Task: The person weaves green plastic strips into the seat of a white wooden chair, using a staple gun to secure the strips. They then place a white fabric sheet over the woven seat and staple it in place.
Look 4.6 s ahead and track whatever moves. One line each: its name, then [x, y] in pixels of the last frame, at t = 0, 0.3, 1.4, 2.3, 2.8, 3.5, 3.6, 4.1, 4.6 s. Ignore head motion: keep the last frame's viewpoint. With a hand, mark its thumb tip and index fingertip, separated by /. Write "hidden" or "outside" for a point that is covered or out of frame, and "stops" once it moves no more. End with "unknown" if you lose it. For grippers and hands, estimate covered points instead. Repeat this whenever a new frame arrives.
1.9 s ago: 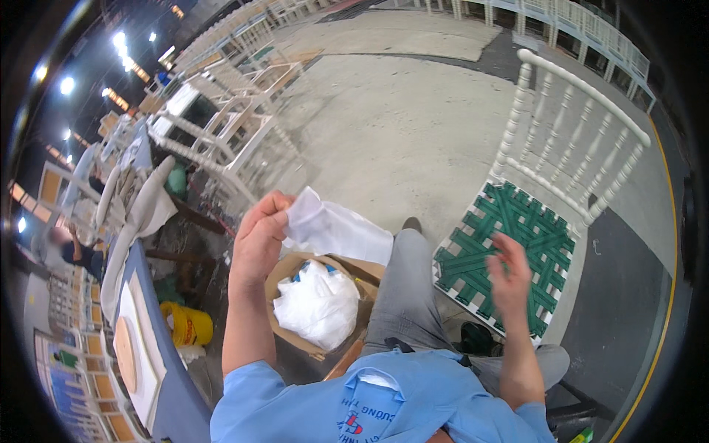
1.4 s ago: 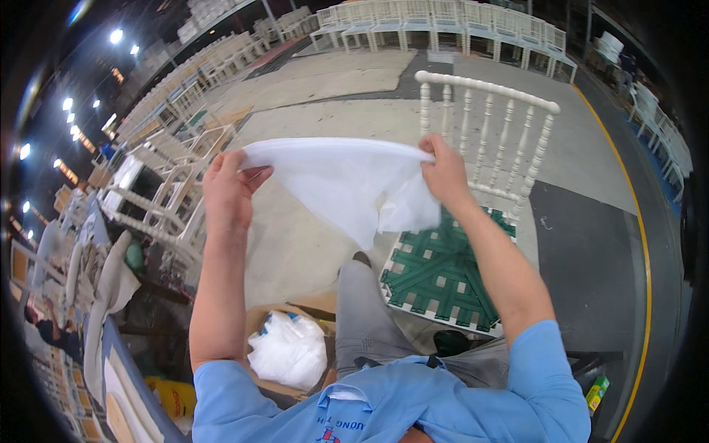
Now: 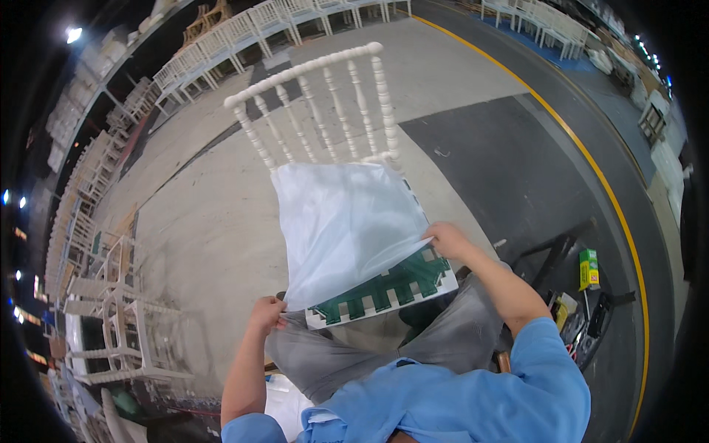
white fabric sheet: [346, 227] [358, 244] [367, 254] [370, 252] [368, 249] [357, 247] stops
left hand: [287, 303]/[286, 307] [295, 314]/[292, 318] [311, 277]/[294, 269] [304, 268]/[298, 262] [302, 263]/[301, 257] [425, 285]/[429, 264] [427, 279]/[428, 258] [428, 277]/[427, 255] [434, 275]/[430, 253]
right hand: [429, 240]/[421, 237] [435, 254]/[425, 250] [438, 264]/[444, 261] [442, 264]/[449, 264] [441, 263]/[449, 263] [428, 263]/[431, 260] [426, 261]/[429, 257] [537, 271]/[538, 268] [554, 320]/[560, 318]

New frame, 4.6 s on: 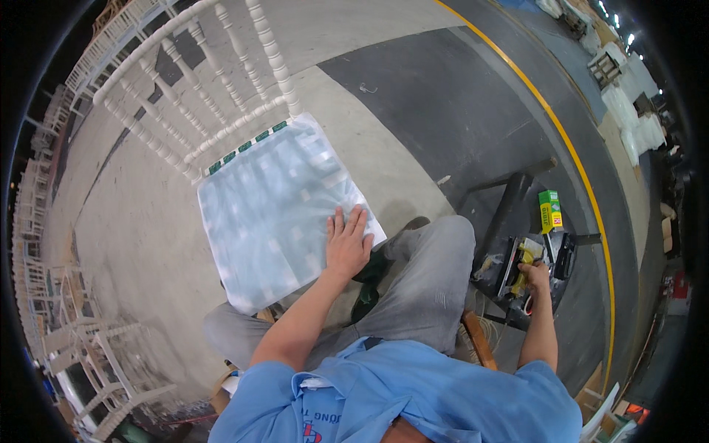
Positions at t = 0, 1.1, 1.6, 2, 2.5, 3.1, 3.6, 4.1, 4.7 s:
yellow pneumatic staple gun: [524, 264] [398, 230] [392, 196] [375, 190] [368, 162] [354, 152] [337, 140] [328, 120] [345, 116]
left hand: [372, 235]/[364, 209] [376, 236]/[367, 210] [357, 203]/[352, 181] [354, 205]/[350, 181] [334, 176]/[330, 155] [333, 173]/[329, 154] [327, 167]/[323, 149] [318, 156]/[314, 139] [301, 138]/[302, 127]
right hand: [518, 267]/[524, 263] [415, 242]/[385, 226] [407, 212]/[377, 191] [391, 202]/[362, 187] [384, 180]/[355, 163] [369, 167]/[345, 155] [354, 155]/[337, 144] [343, 136]/[327, 124] [353, 135]/[342, 118]

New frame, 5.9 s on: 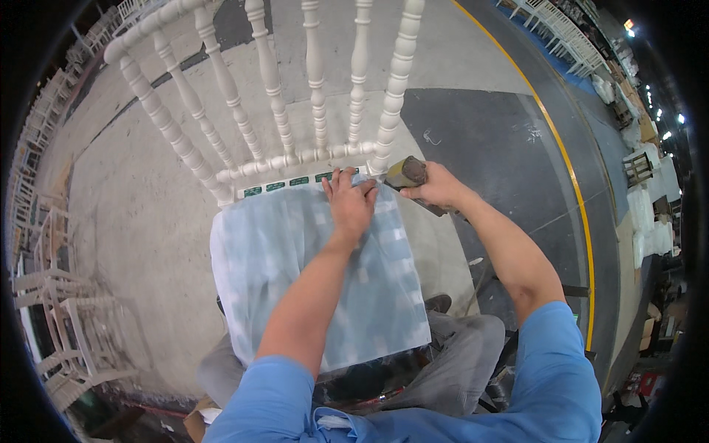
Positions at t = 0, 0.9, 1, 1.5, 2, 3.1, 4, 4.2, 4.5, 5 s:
white fabric sheet: [316, 271] [322, 260] [324, 259] [352, 237] [343, 235] [343, 236] [347, 239] [340, 241] [336, 242] [341, 239]
yellow pneumatic staple gun: [405, 174] [522, 416] [521, 415] [537, 390] [503, 290] [444, 291] [390, 331] [380, 335] [364, 352] [453, 362]
left hand: [374, 190]/[371, 178] [238, 302]/[246, 306] [242, 301]/[253, 302] [305, 311]/[306, 313] [319, 342]/[318, 349] [316, 341]/[319, 346] [320, 339]/[323, 346] [322, 339]/[326, 347] [324, 338]/[326, 346] [315, 339]/[319, 342]
right hand: [402, 193]/[403, 176] [508, 408]/[514, 387] [506, 407]/[512, 387] [519, 384]/[523, 366] [484, 280]/[485, 279] [426, 293]/[430, 286] [378, 338]/[385, 327] [368, 343]/[377, 336] [352, 358]/[360, 348] [440, 355]/[441, 343]

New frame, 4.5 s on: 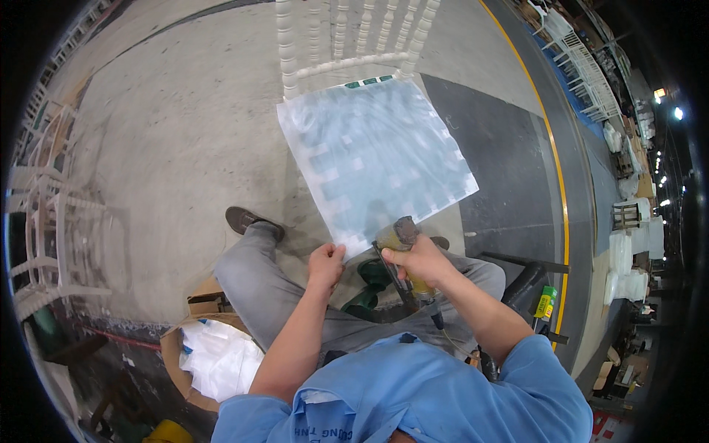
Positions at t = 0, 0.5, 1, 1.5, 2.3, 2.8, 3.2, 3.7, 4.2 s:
white fabric sheet: [374, 161] [375, 164] [352, 155] [348, 158] [347, 156] [355, 158] [356, 154] [355, 148] [361, 142]
white wooden chair with green woven seat: [357, 102] [357, 102] [357, 102] [343, 96] [295, 132] [307, 129] stops
yellow pneumatic staple gun: [398, 241] [482, 255] [521, 332] stops
left hand: [344, 244]/[343, 254] [334, 245]/[334, 251] [311, 238]/[305, 240] [286, 132]/[288, 147] [294, 203]/[305, 209] [280, 190]/[279, 207] [276, 180]/[279, 188] [274, 164]/[280, 165] [277, 166]/[281, 169]
right hand: [382, 251]/[386, 249] [464, 253]/[461, 250] [529, 322]/[523, 320] [482, 255]/[481, 248] [415, 220]/[423, 201] [414, 243]/[417, 227] [419, 232]/[420, 229] [414, 236]/[420, 224] [427, 224]/[426, 219]

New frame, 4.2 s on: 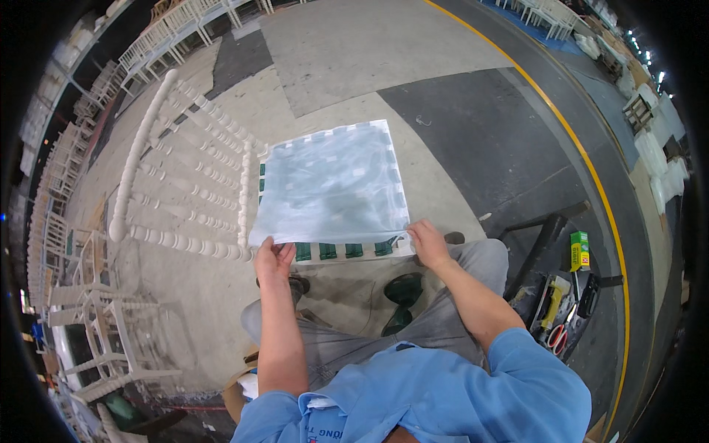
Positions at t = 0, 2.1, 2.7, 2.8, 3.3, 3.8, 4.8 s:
yellow pneumatic staple gun: [553, 300] [553, 300] [553, 300] [553, 300] [559, 296] [446, 229] [488, 213]
left hand: [268, 235]/[274, 236] [403, 254]/[403, 251] [398, 268]/[403, 251] [400, 269]/[406, 250] [397, 278]/[405, 251] [398, 278]/[407, 251] [310, 249]/[315, 260]
right hand: [408, 232]/[407, 227] [412, 255]/[411, 251] [502, 256]/[509, 249] [545, 278]/[557, 279] [554, 301]/[557, 295] [460, 250]/[455, 225] [488, 227]/[490, 215]

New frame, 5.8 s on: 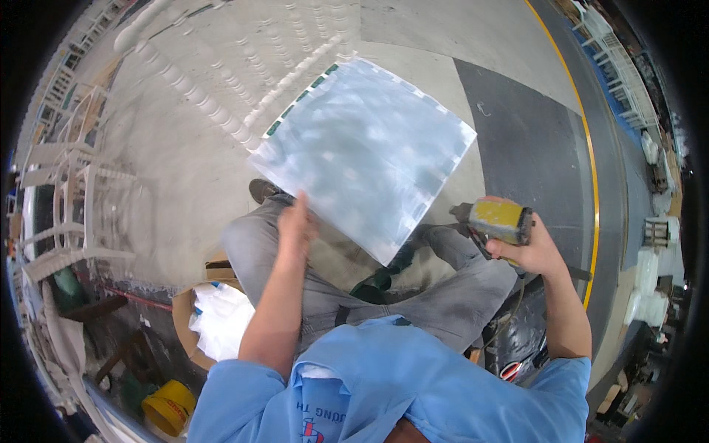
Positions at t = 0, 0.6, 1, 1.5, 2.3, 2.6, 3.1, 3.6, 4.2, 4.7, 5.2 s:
yellow pneumatic staple gun: [496, 220] [380, 223] [380, 220] [348, 226] [338, 231] [437, 128] [317, 184] [291, 203] [306, 193] [312, 170] [274, 177]
left hand: [300, 189]/[306, 207] [355, 222]/[350, 241] [360, 225]/[358, 234] [345, 219]/[344, 224] [342, 214]/[341, 222] [322, 191]/[320, 203] [320, 192]/[320, 195] [318, 195]/[314, 198] [306, 178]/[307, 186] [293, 168]/[292, 174] [296, 172]/[292, 179]
right hand: [487, 250]/[483, 209] [417, 239]/[399, 202] [415, 239]/[398, 202] [396, 238]/[364, 215] [403, 218]/[361, 214] [482, 139]/[446, 111] [380, 195]/[346, 173] [355, 207]/[324, 196] [368, 197]/[331, 185] [367, 191]/[339, 166] [329, 189]/[302, 176]

